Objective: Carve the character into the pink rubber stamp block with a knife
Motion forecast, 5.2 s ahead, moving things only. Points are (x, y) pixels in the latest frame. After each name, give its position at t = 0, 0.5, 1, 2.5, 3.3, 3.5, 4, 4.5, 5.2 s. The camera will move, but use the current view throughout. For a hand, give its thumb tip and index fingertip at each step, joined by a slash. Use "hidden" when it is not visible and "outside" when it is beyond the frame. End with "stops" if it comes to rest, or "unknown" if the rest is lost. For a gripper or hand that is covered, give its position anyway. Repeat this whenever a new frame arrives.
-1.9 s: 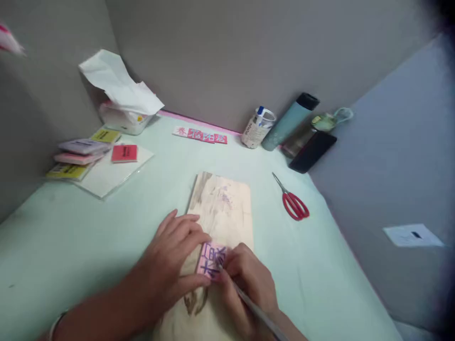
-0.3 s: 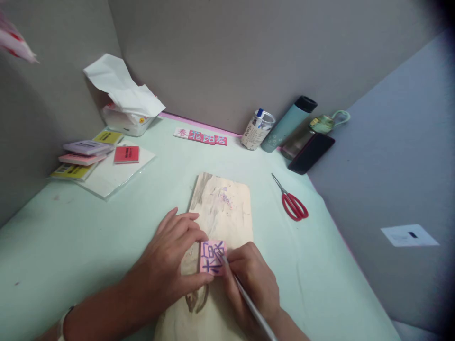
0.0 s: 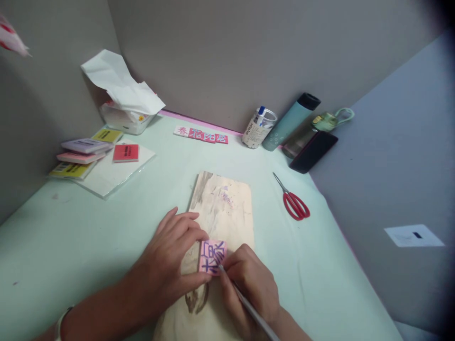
silver craft knife: (248, 305) (247, 306) (227, 307) (236, 305) (245, 303) (242, 303) (237, 304) (237, 303) (298, 295)
left hand: (204, 264)/(207, 245) (204, 262)/(207, 245) (201, 260)/(206, 246) (201, 261)/(205, 246) (203, 262)/(207, 246) (203, 262)/(207, 246) (203, 262)/(207, 247) (203, 263)/(206, 247) (204, 264)/(214, 251)
right hand: (229, 271)/(225, 291) (226, 268)/(223, 288) (219, 275)/(216, 301) (224, 268)/(219, 287) (225, 269)/(222, 287) (224, 268)/(223, 288) (224, 266)/(221, 289) (225, 270)/(219, 292) (265, 251)/(264, 261)

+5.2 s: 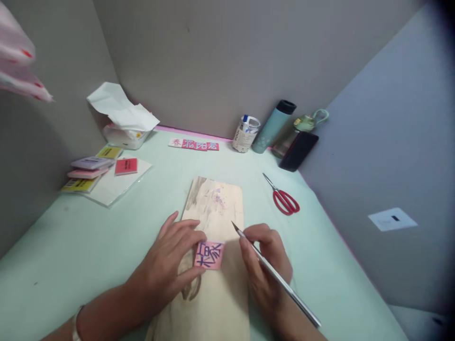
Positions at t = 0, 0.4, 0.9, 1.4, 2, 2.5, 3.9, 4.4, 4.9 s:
pink rubber stamp block: (209, 256) (195, 236) (186, 232) (175, 209) (184, 214) (187, 223) (200, 241) stops
silver craft knife: (272, 271) (261, 257) (234, 248) (191, 245) (217, 215) (232, 216) (235, 229) (237, 239) (235, 242)
left hand: (198, 258)/(206, 245) (190, 244)/(190, 223) (184, 246)/(185, 220) (168, 230)/(164, 198) (171, 240)/(173, 208) (176, 243)/(181, 211) (195, 249)/(193, 228) (196, 251)/(194, 228) (192, 249)/(194, 229)
right hand: (247, 239)/(245, 247) (247, 228)/(236, 225) (226, 239)/(220, 235) (183, 240)/(172, 228) (206, 210)/(204, 204) (219, 207)/(214, 201) (205, 225)/(207, 231) (207, 227)/(211, 239) (206, 230)/(210, 242)

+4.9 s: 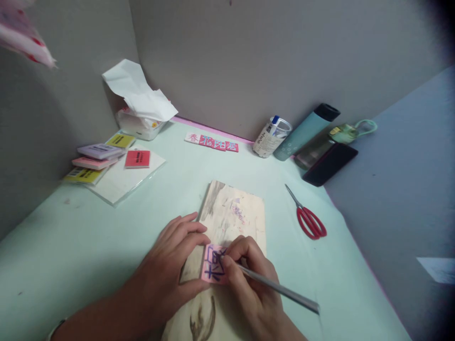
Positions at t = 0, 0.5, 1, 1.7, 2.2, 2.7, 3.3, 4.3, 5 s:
left hand: (205, 272)/(210, 248) (203, 270)/(209, 248) (206, 272)/(209, 248) (208, 273)/(208, 248) (207, 271)/(208, 247) (206, 272)/(208, 249) (207, 273)/(207, 249) (206, 272)/(207, 249) (200, 269)/(190, 278)
right hand: (227, 255)/(231, 272) (227, 255)/(229, 272) (225, 259)/(228, 276) (226, 259)/(230, 276) (225, 262)/(230, 277) (224, 262)/(230, 280) (226, 264)/(235, 280) (227, 264)/(234, 281) (222, 269)/(232, 285)

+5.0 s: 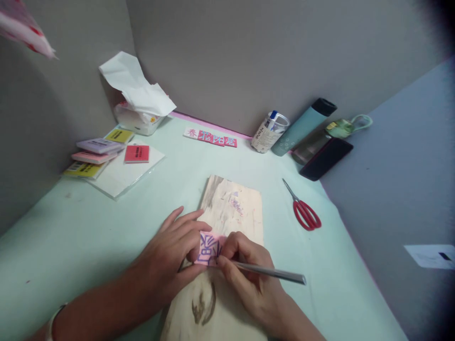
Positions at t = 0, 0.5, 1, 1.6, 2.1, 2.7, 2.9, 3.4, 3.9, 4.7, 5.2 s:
silver craft knife: (257, 269) (258, 266) (258, 273) (258, 278) (259, 280) (261, 271) (261, 277) (261, 293) stops
left hand: (200, 257)/(191, 265) (196, 254)/(196, 257) (201, 255)/(195, 253) (203, 255)/(192, 253) (202, 254)/(191, 254) (199, 258)/(211, 236) stops
right hand: (221, 256)/(231, 270) (221, 250)/(230, 266) (223, 254)/(228, 268) (224, 257)/(230, 271) (223, 257)/(230, 273) (226, 251)/(232, 269) (226, 254)/(232, 272) (229, 262)/(232, 280) (228, 263)/(235, 281) (228, 265)/(236, 284) (227, 266)/(237, 284)

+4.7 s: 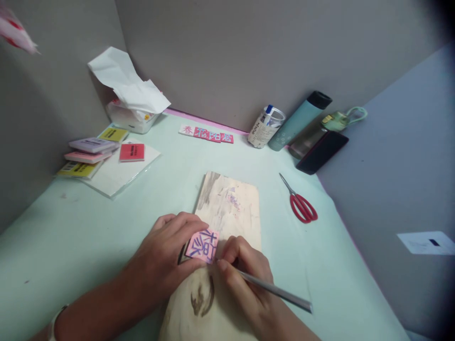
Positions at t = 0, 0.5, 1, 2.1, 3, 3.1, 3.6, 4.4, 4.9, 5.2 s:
pink rubber stamp block: (202, 246) (202, 247) (199, 251) (200, 261) (204, 260) (205, 260) (209, 264) (212, 266) (206, 256) (204, 254)
silver craft knife: (259, 282) (259, 282) (259, 276) (262, 278) (262, 270) (262, 271) (263, 275) (260, 280) (254, 278) (237, 300)
left hand: (197, 250)/(210, 233) (198, 250)/(210, 232) (197, 273)/(207, 226) (193, 271)/(204, 253) (196, 276)/(198, 261) (199, 278)/(198, 265) (196, 274)/(192, 275) (200, 278)/(196, 273) (201, 273)/(213, 246) (194, 271)/(209, 255)
right hand: (224, 258)/(232, 276) (224, 259)/(233, 276) (225, 251)/(232, 271) (228, 254)/(234, 272) (226, 250)/(231, 267) (225, 250)/(230, 267) (226, 249)/(232, 268) (223, 254)/(232, 274) (219, 257)/(223, 273) (212, 267)/(215, 284)

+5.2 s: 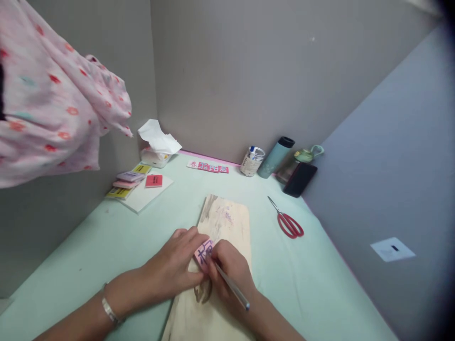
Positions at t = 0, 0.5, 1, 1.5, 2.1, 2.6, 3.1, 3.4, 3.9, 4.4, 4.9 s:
silver craft knife: (228, 281) (235, 260) (235, 251) (236, 249) (239, 246) (241, 244) (240, 249) stops
left hand: (198, 267)/(209, 254) (201, 277)/(210, 253) (201, 277)/(208, 252) (201, 267)/(207, 249) (199, 264)/(206, 248) (201, 265)/(206, 251) (203, 264)/(206, 250) stops
right hand: (211, 258)/(213, 270) (211, 253)/(218, 263) (211, 252)/(218, 259) (213, 247)/(219, 254) (216, 240)/(220, 253) (218, 237)/(222, 250) (216, 240)/(219, 251) (217, 241)/(219, 253) (216, 242)/(219, 253) (216, 244)/(220, 255) (217, 245)/(222, 257)

